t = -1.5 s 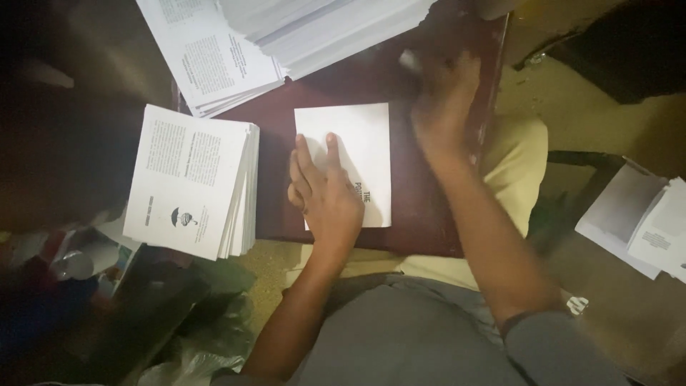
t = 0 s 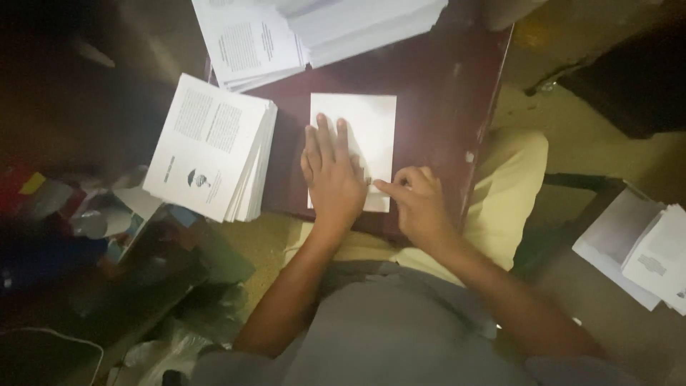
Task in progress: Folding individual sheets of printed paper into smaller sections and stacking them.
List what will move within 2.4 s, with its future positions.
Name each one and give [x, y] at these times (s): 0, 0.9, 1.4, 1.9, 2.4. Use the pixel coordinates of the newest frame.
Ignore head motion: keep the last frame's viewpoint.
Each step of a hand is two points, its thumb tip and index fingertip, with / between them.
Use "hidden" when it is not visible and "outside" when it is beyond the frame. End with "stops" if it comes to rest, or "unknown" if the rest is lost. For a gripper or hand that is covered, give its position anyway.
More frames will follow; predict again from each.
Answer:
small white creasing tool: [378, 186] [385, 207] [386, 144] [388, 130] [405, 202]
left hand: [354, 158]/[340, 120] [351, 149]/[349, 115] [352, 148]/[358, 102] [348, 149]/[355, 100] [345, 153]/[345, 101]
right hand: [396, 189]/[380, 186] [407, 202]/[388, 204] [399, 148]/[383, 145] [408, 138]/[382, 128] [421, 205]/[405, 196]

